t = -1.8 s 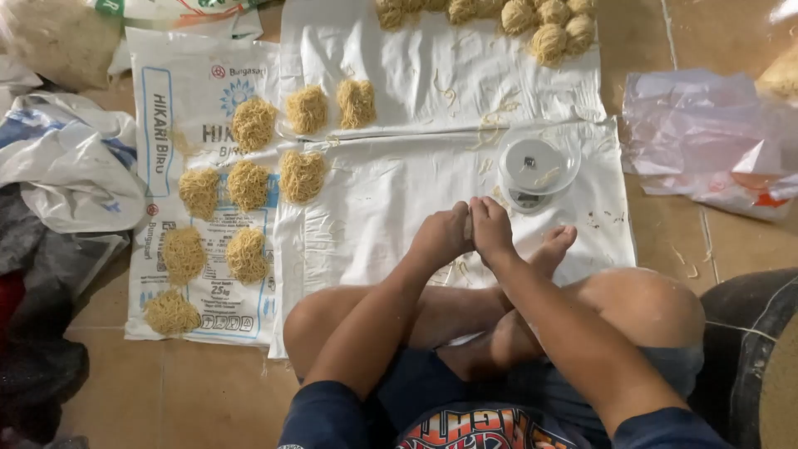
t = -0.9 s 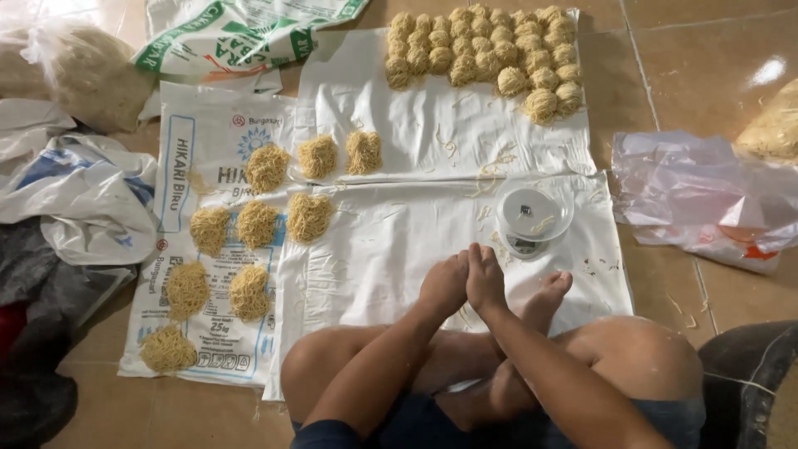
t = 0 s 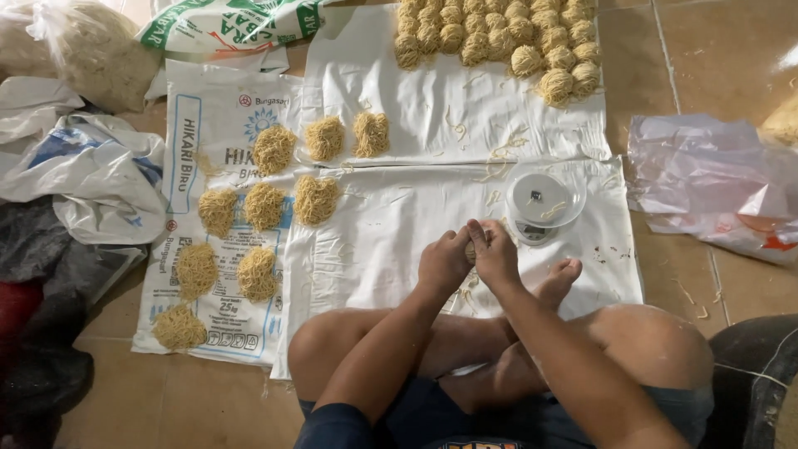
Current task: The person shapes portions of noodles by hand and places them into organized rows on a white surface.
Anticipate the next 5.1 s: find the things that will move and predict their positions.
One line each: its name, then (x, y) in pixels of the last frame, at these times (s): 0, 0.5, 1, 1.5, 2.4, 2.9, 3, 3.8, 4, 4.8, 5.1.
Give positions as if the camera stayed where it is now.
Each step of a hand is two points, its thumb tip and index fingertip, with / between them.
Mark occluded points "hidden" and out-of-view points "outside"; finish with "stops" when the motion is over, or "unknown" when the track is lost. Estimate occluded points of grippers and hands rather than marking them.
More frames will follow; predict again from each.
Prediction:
yellow noodle portion: (471, 251) (473, 253) (474, 254) (483, 257) (485, 255) (485, 245) (485, 243) (513, 215) (581, 189) (603, 184) (607, 180)
left hand: (473, 260)/(468, 237) (478, 266)/(471, 243) (473, 264)/(469, 240) (483, 257)/(477, 235) (503, 270)/(488, 226) (512, 237)/(508, 229) (483, 211)/(493, 218) (500, 217)/(507, 214) (520, 242)/(530, 215) (498, 243)/(518, 213) (491, 244)/(499, 239)
right hand: (467, 220)/(473, 227) (481, 220)/(469, 246) (478, 217)/(479, 231) (481, 213)/(473, 236) (488, 221)/(482, 236) (519, 215)/(491, 209) (508, 219)/(480, 218) (500, 222)/(510, 198) (569, 191)/(581, 177) (605, 173)/(622, 175) (608, 179)/(643, 157)

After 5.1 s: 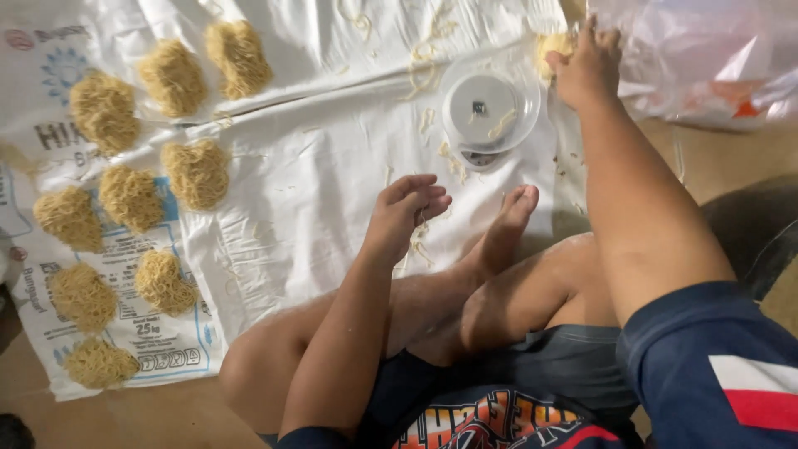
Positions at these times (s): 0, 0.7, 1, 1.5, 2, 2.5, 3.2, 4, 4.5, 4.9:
yellow noodle portion: (196, 173) (156, 165) (165, 150) (215, 170) (383, 224) (375, 211) (387, 184) (377, 177) (389, 158) (394, 155)
left hand: (424, 195)/(433, 182) (214, 160)/(161, 133) (197, 164)/(145, 126) (227, 188)/(216, 148) (377, 209)/(372, 195) (370, 188)/(360, 185) (376, 211)/(351, 183) (367, 174)/(358, 149) (364, 177)/(377, 140) (382, 156)/(379, 121)
right hand: (554, 55)/(594, 13) (421, 189)/(416, 160) (413, 178)/(408, 149) (421, 183)/(418, 153) (431, 200)/(434, 170) (436, 187)/(438, 159) (433, 192)/(438, 163) stops

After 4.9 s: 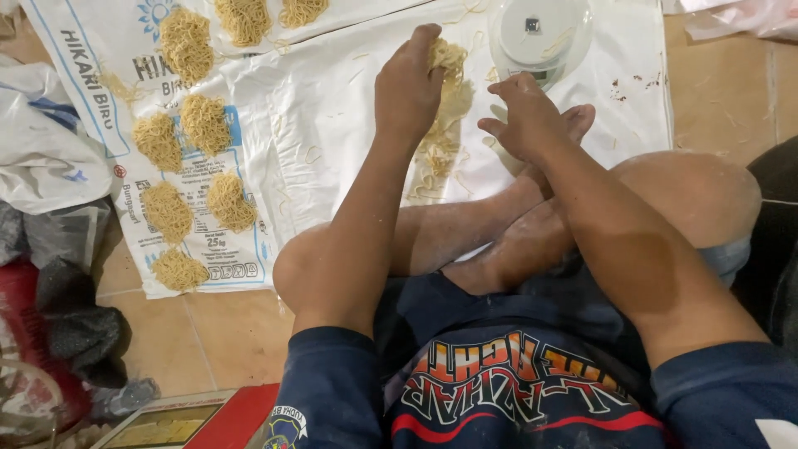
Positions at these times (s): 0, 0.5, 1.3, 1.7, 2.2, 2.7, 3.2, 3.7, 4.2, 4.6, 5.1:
yellow noodle portion: (446, 67) (445, 98) (445, 118) (445, 130) (459, 120) (465, 122) (464, 119) (461, 130) (458, 141) (455, 121) (464, 138)
left hand: (434, 73)/(434, 31) (459, 143)/(397, 99) (449, 132)/(444, 135) (432, 153)/(434, 119) (462, 153)/(454, 127) (480, 148)/(462, 110) (467, 134)/(458, 116) (454, 142)/(448, 126) (463, 166)/(454, 153) (450, 144)/(441, 136) (480, 162)/(452, 130)
right hand: (486, 126)/(493, 91) (482, 129)/(491, 93) (445, 139)/(432, 81) (453, 122)/(457, 117) (468, 108)/(467, 107) (442, 130)/(440, 74) (466, 136)/(456, 92) (449, 163)/(432, 121) (457, 135)/(466, 128) (453, 132)/(466, 93) (463, 99)/(461, 123)

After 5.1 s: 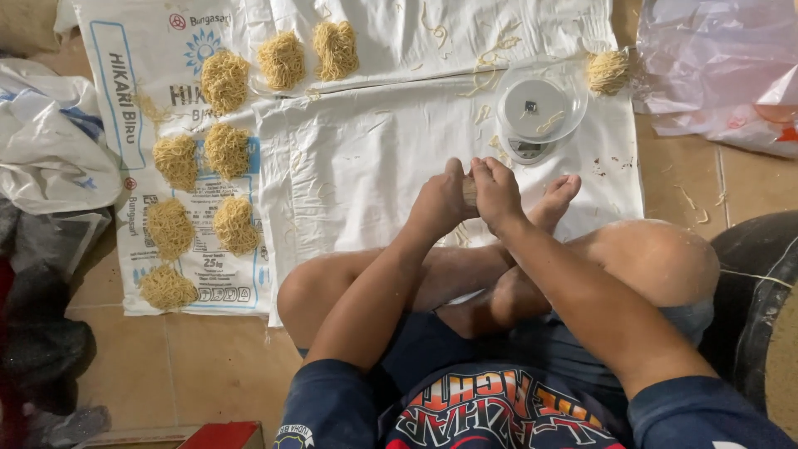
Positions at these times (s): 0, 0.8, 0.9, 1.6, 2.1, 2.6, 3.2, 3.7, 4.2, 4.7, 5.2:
yellow noodle portion: (469, 191) hidden hidden (480, 189) (480, 189) (480, 190) (490, 206) (499, 200) (481, 178) (588, 124) (635, 105)
left hand: (482, 213)/(459, 183) (478, 201)/(474, 189) (476, 200)/(472, 188) (481, 204)/(477, 174) (490, 207)/(479, 179) (481, 207)/(473, 172) (489, 196)/(483, 183) (533, 209)/(517, 168) (466, 131)/(496, 150) (528, 175)/(542, 158) (525, 200)/(541, 169)
right hand: (472, 159)/(467, 178) (479, 157)/(475, 167) (488, 152)/(475, 174) (477, 140)/(464, 166) (492, 150)/(479, 184) (481, 146)/(482, 156) (487, 150)/(477, 173) (525, 139)/(485, 144) (461, 215)/(467, 140) (571, 133)/(586, 113) (617, 124)/(646, 100)

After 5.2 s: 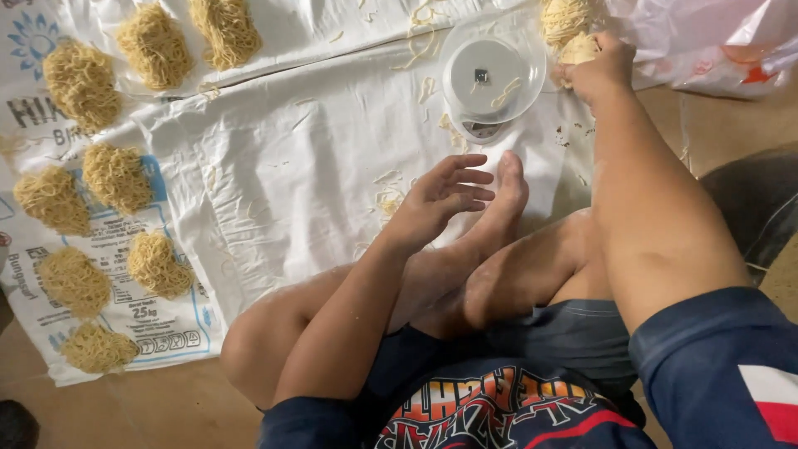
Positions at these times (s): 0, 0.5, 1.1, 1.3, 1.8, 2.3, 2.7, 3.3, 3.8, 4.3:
yellow noodle portion: (577, 54) (570, 54) (572, 48) (570, 49) (557, 84) stops
yellow noodle portion: (157, 264) (157, 264) (157, 264) (157, 264) (157, 264) (121, 249) (131, 257) (364, 170) (398, 181) (398, 180)
left hand: (469, 203)/(482, 161) (457, 203)/(475, 160) (455, 208)/(476, 166) (448, 212)/(470, 170) (434, 198)/(451, 166) (144, 237)/(75, 234) (150, 269)/(114, 259) (359, 193)/(357, 153) (380, 178)/(377, 164) (384, 161)/(385, 159)
right hand: (561, 77)/(589, 45) (565, 61)/(593, 49) (578, 53)/(589, 58) (575, 55)/(583, 48) (572, 51)/(594, 18) (514, 94)/(508, 98) (509, 93)/(505, 98) (478, 126)/(482, 100) (471, 129)/(478, 108) (471, 133)/(479, 110)

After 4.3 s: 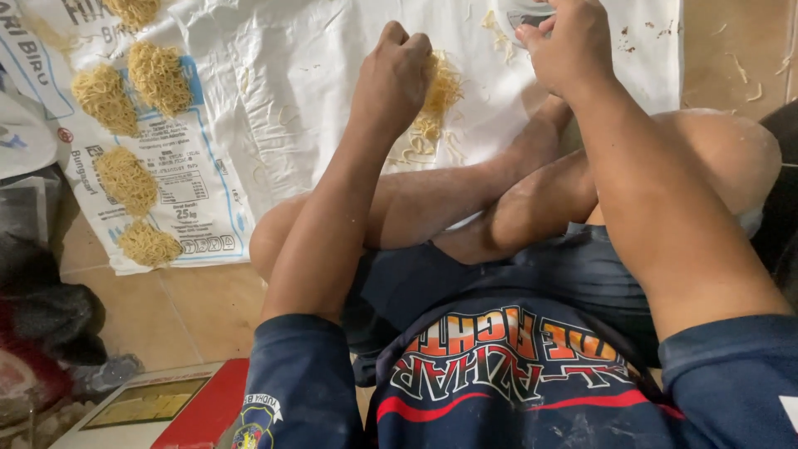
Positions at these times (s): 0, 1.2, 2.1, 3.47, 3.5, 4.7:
yellow noodle portion: (435, 87) (444, 83) (438, 70) (430, 57) (429, 57) (447, 123)
left hand: (420, 63)/(421, 59) (426, 78)/(417, 67) (460, 110)/(406, 75) (452, 99)/(418, 9) (454, 94)/outside (437, 132)/(449, 127)
right hand: (527, 34)/(540, 2) (521, 42)/(528, 12) (520, 46)/(526, 19) (441, 66)/(421, 26) (436, 67)/(413, 17) (460, 106)/(455, 81)

